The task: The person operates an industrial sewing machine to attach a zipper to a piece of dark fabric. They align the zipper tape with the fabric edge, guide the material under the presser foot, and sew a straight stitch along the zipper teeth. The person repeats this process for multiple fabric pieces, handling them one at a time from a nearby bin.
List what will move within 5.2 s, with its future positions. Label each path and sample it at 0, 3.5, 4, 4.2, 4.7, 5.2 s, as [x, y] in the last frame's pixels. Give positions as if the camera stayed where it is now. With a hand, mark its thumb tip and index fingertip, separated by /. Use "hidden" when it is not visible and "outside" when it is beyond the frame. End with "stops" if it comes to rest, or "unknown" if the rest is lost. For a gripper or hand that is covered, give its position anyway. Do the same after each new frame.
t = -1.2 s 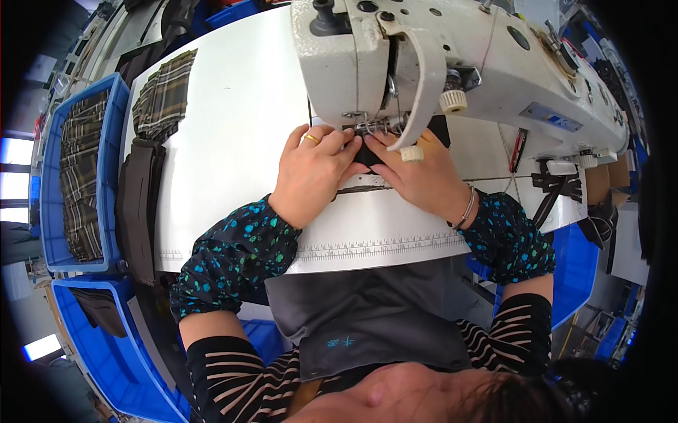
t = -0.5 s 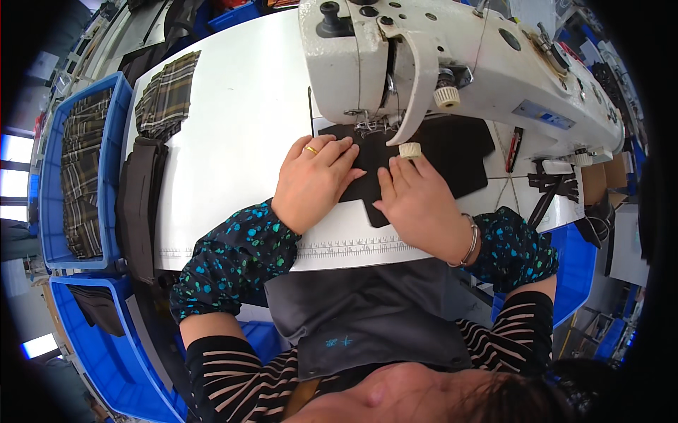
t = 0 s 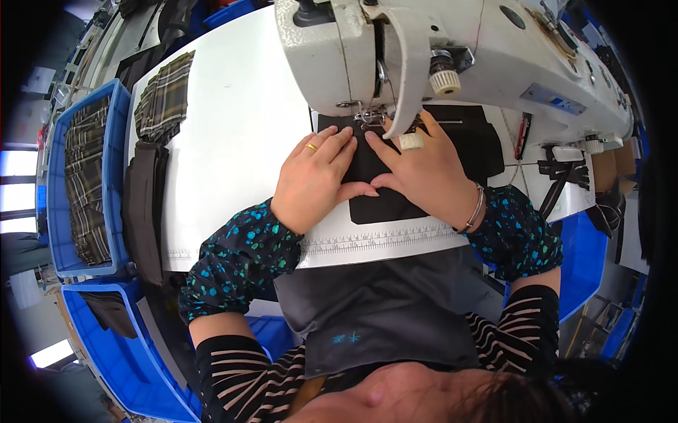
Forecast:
dark fabric panel with zipper: [408, 161] [410, 157] [410, 156] [412, 157] [421, 152] [412, 160]
left hand: [367, 191]/[351, 140] [352, 186]/[346, 136] [354, 185]/[346, 135] [354, 187]/[347, 136] [361, 177]/[355, 131] [367, 176]/[355, 134]

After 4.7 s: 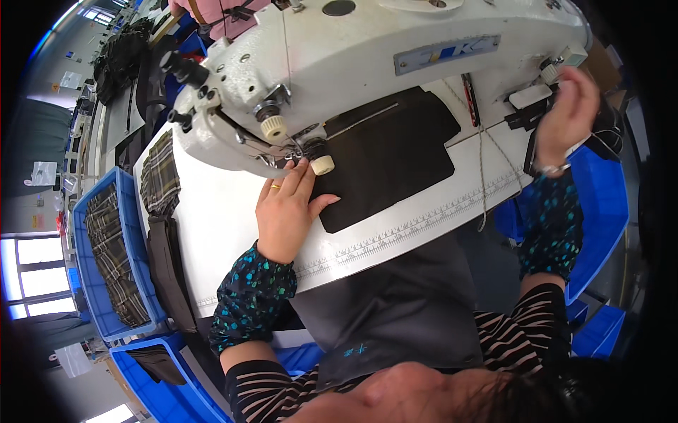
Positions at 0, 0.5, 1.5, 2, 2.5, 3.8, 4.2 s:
dark fabric panel with zipper: [381, 157] [369, 169] [384, 154] [389, 231] [389, 249] [380, 258] [392, 257]
red and black thread snips: [471, 100] [471, 100] [471, 100] [471, 100] [471, 100] [330, 202] [400, 121]
left hand: [334, 197]/[313, 160] [338, 195]/[315, 161] [339, 195]/[316, 162] [355, 281]/[335, 241] [357, 294]/[337, 263] [337, 249]/[332, 244] [336, 252]/[331, 249]
right hand: [561, 80]/[567, 69] [345, 107]/[346, 90] [591, 42]/[586, 38] unknown

